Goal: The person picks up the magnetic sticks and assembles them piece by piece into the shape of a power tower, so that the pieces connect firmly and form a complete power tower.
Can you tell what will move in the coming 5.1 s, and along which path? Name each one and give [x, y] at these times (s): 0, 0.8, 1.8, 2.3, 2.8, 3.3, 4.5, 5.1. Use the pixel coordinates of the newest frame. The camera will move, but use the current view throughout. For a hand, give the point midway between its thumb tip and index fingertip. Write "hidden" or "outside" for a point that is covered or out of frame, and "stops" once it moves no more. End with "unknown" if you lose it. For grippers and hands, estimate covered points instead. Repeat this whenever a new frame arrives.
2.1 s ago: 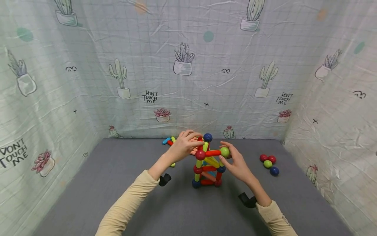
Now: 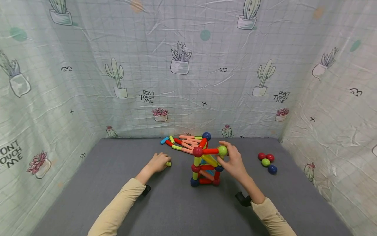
lime green magnetic stick: [168, 164] [168, 164] [207, 136] [216, 142] stops
left hand: [167, 164] [168, 165] [206, 137] [217, 145] [216, 145] [215, 144] [178, 147] [176, 152]
right hand: [217, 150] [217, 150] [223, 150] stops

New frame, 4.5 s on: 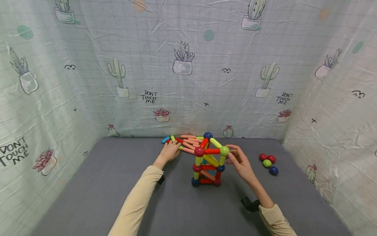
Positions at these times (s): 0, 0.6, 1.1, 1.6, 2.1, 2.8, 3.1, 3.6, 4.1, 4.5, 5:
lime green magnetic stick: [180, 148] [177, 151] [178, 153] [201, 135] [201, 141] stops
red magnetic stick: [170, 144] [170, 144] [170, 144] [170, 144] [170, 144] [166, 147] [177, 139] [198, 124] [210, 126] stops
left hand: [180, 148] [178, 153] [177, 153] [201, 135] [187, 130] [167, 147] [165, 153] [197, 124] [207, 125] [190, 162] [194, 165]
right hand: [227, 151] [226, 151] [227, 151] [227, 151] [226, 151] [227, 150] [227, 150] [227, 150] [226, 150] [221, 162] [217, 164]

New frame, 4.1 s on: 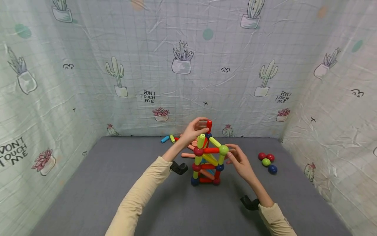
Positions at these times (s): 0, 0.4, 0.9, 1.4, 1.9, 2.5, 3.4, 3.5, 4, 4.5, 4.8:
magnetic stick and ball tower: [207, 163] [207, 163] [206, 162] [185, 164] [170, 163] [149, 163] stops
red magnetic stick: [205, 143] [205, 143] [205, 143] [181, 145] [164, 143] [142, 143] stops
lime green magnetic stick: [215, 142] [215, 142] [215, 142] [192, 144] [176, 143] [155, 142] stops
lime green magnetic stick: [201, 140] [201, 140] [201, 140] [175, 143] [157, 141] [134, 141] stops
red magnetic stick: [209, 126] [208, 127] [208, 127] [186, 128] [170, 127] [148, 126] stops
left hand: [206, 125] [190, 161] [193, 165] [172, 167] [157, 165] [136, 167] stops
right hand: [226, 150] [221, 162] [217, 164] [196, 167] [181, 163] [162, 164] [199, 140] [198, 140] [198, 141] [202, 142] [204, 143]

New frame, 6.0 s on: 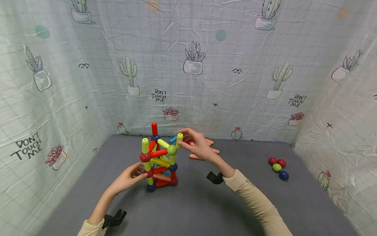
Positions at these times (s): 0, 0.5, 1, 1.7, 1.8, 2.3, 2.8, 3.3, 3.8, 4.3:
lime green magnetic stick: [180, 140] [171, 142] stops
red magnetic ball: [272, 161] [272, 161] [272, 161] [239, 145] [234, 142] [203, 127] [141, 137] stops
left hand: [146, 171] [137, 145] [145, 147] stops
right hand: [177, 139] [176, 140] [238, 146] [267, 159] [265, 157] [199, 130] [138, 139] [216, 128] [268, 161] [275, 167]

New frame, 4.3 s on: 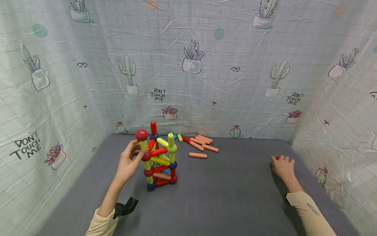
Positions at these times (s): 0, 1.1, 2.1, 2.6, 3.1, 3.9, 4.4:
dark blue magnetic ball: [281, 171] [281, 171] [280, 171] [280, 172] [221, 134] [170, 131] [170, 131]
right hand: [272, 164] [150, 119] [265, 158] [279, 174] [222, 140] [172, 131] [194, 141]

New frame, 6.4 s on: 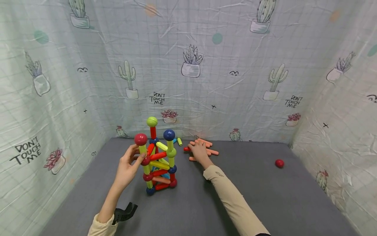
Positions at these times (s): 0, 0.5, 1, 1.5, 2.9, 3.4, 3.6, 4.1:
red magnetic stick: [187, 149] [188, 141] [180, 121] [152, 137] [156, 138] stops
left hand: [143, 151] [143, 151] [140, 140] [146, 139] stops
right hand: [189, 150] [189, 142] [179, 125] [153, 136] [181, 140] [178, 149] stops

